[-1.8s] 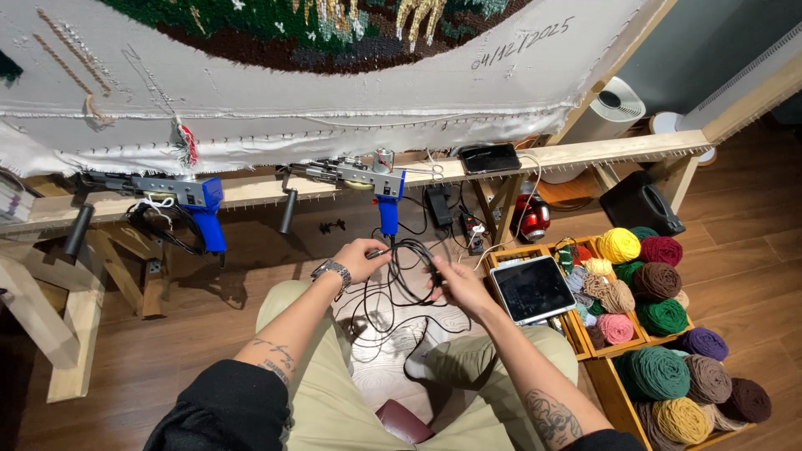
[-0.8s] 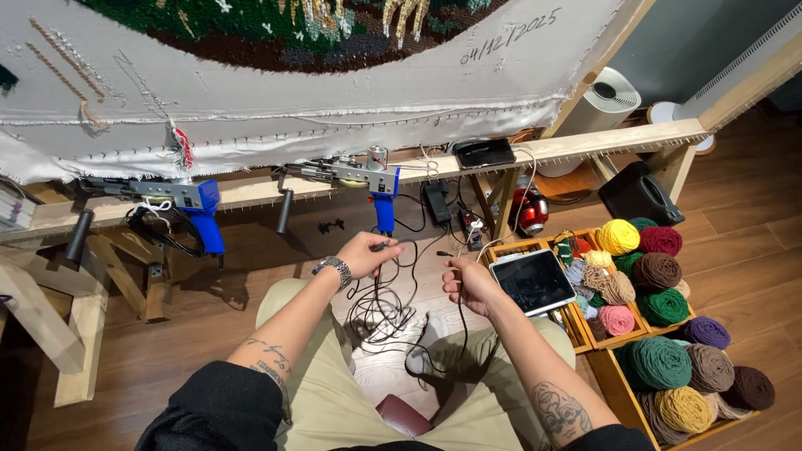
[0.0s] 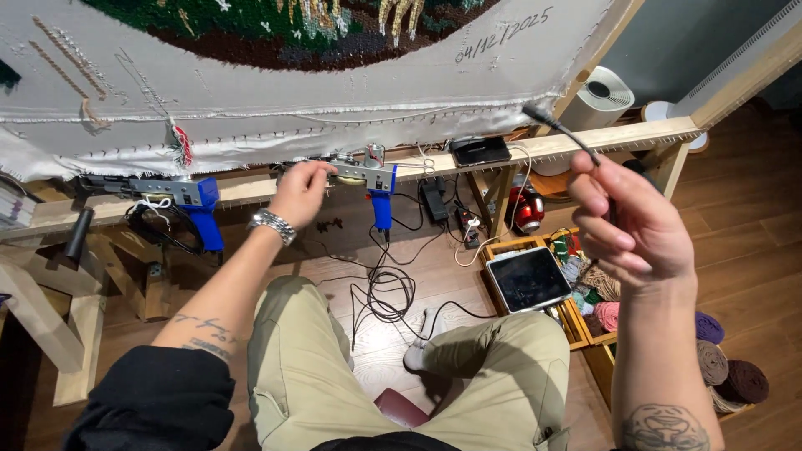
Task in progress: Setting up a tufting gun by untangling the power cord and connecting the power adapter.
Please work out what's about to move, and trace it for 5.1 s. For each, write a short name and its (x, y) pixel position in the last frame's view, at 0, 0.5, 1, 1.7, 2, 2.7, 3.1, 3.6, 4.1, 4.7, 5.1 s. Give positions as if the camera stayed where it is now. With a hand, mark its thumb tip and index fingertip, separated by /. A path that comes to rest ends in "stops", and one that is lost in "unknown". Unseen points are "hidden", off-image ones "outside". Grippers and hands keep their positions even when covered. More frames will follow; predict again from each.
black power adapter cable with plug: (570, 138) (472, 203) (464, 193) (421, 186) (386, 204) (375, 232) (374, 239) (372, 257) (362, 275) (330, 273) (334, 271)
left hand: (323, 170)/(337, 173) (252, 125)/(264, 107) (155, 174)/(171, 163) outside (169, 224)/(153, 207) (341, 230)/(357, 219) (342, 239)/(356, 236) (353, 258)/(361, 252) (344, 281)/(350, 275) (305, 271)/(308, 266) (321, 249)/(320, 245)
right hand: (598, 175)/(580, 169) (490, 212)/(479, 216) (467, 201)/(464, 212) (426, 193)/(417, 199) (399, 212)/(396, 212) (389, 239)/(381, 230) (387, 244)/(380, 237) (387, 256)/(378, 263) (376, 279)/(365, 276) (395, 275)/(387, 272) (406, 248)/(402, 248)

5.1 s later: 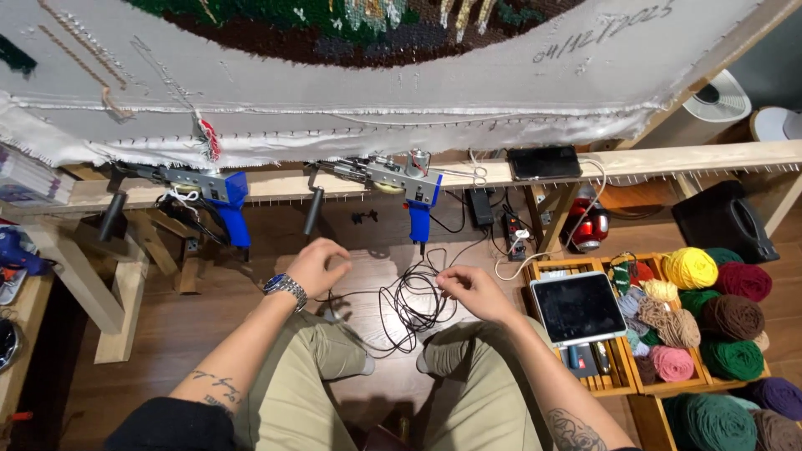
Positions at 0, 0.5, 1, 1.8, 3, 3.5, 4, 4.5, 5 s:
blue and silver tufting gun: (395, 179) (395, 177) (394, 179) (408, 216) (481, 301) (518, 307) (517, 306) (475, 297) (461, 266)
left hand: (347, 266)/(347, 259) (328, 213)/(310, 221) (328, 208)/(323, 228) (341, 254)/(328, 281) (370, 298)/(345, 329) (398, 305)/(374, 335) (397, 304)/(373, 334) (365, 303)/(342, 334) (342, 288)/(330, 321)
right hand: (441, 282)/(436, 280) (433, 203)/(440, 211) (419, 202)/(419, 217) (446, 243)/(436, 267) (478, 356)/(477, 344) (575, 348)/(503, 343) (576, 346)/(511, 354) (525, 323)/(496, 351) (521, 299)/(477, 329)

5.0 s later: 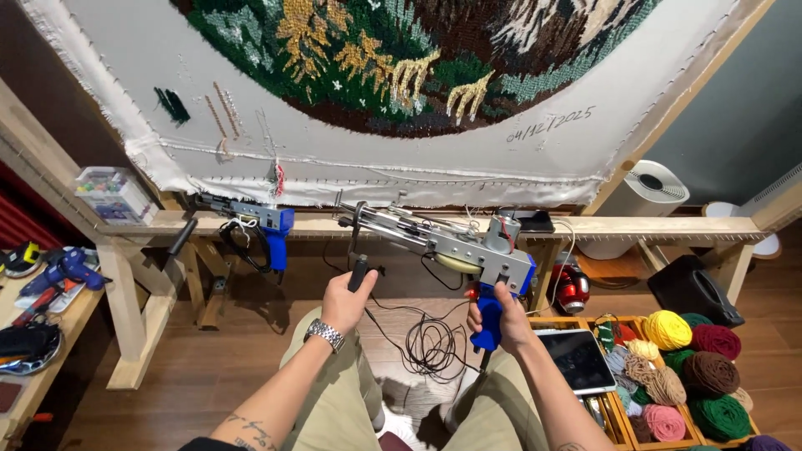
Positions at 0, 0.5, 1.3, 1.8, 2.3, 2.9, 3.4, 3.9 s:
right hand: (504, 278)/(473, 308) (515, 283)/(477, 296) (517, 290)/(479, 294) (519, 272)/(473, 293) (516, 269)/(472, 297) (512, 278)/(469, 300) (476, 300)/(480, 321) (469, 285)/(473, 296)

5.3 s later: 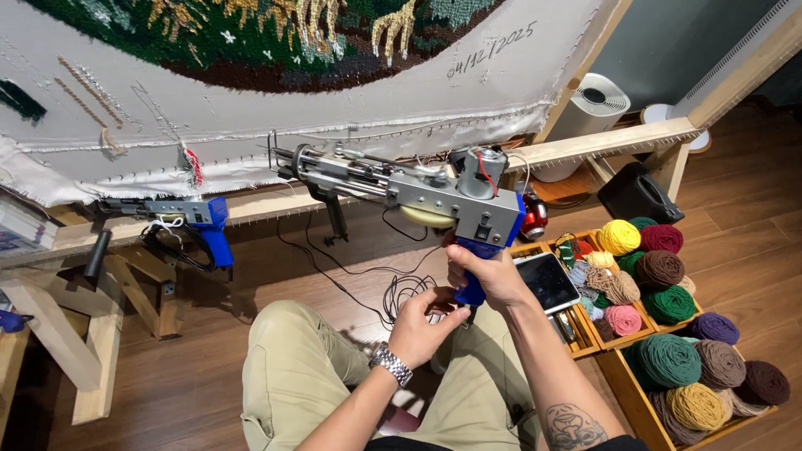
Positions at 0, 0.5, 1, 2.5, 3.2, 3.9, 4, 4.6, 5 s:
blue and silver tufting gun: (429, 198) (430, 202) (433, 212) (437, 217) (385, 240) (367, 209) stops
left hand: (466, 311)/(463, 295) (468, 315)/(466, 308) (468, 318)/(456, 329) (367, 247)/(342, 240) (343, 263)/(335, 279) (325, 242)/(317, 258) (323, 240)/(315, 256) (315, 233)/(306, 251) (316, 235)/(307, 251)
right hand: (447, 250)/(455, 259) (447, 253)/(454, 263) (449, 261)/(457, 269) (470, 266)/(457, 264) (410, 268)/(426, 271) (386, 241)/(401, 251) (381, 237)/(396, 248) (380, 233)/(388, 223) (383, 242)/(390, 228)

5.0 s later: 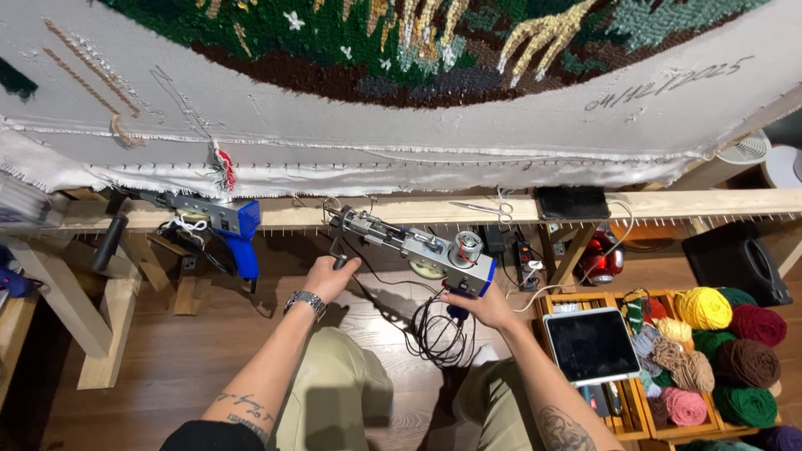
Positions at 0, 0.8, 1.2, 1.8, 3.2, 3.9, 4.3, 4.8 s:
blue and silver tufting gun: (429, 253) (401, 221) (403, 214) (402, 216) (413, 226) stops
left hand: (358, 266)/(345, 283) (327, 232)/(329, 250) (328, 231)/(333, 246) (325, 236)/(320, 251) (481, 263)/(480, 269) (487, 276)/(479, 276) (445, 280)/(445, 275) (399, 287)/(398, 244)
right hand: (440, 300)/(451, 278) (412, 264)/(424, 255) (414, 257)/(430, 254) (418, 255)/(434, 259) (617, 331)/(601, 340) (740, 306)/(661, 308) (717, 285)/(625, 286) (706, 308)/(639, 279)

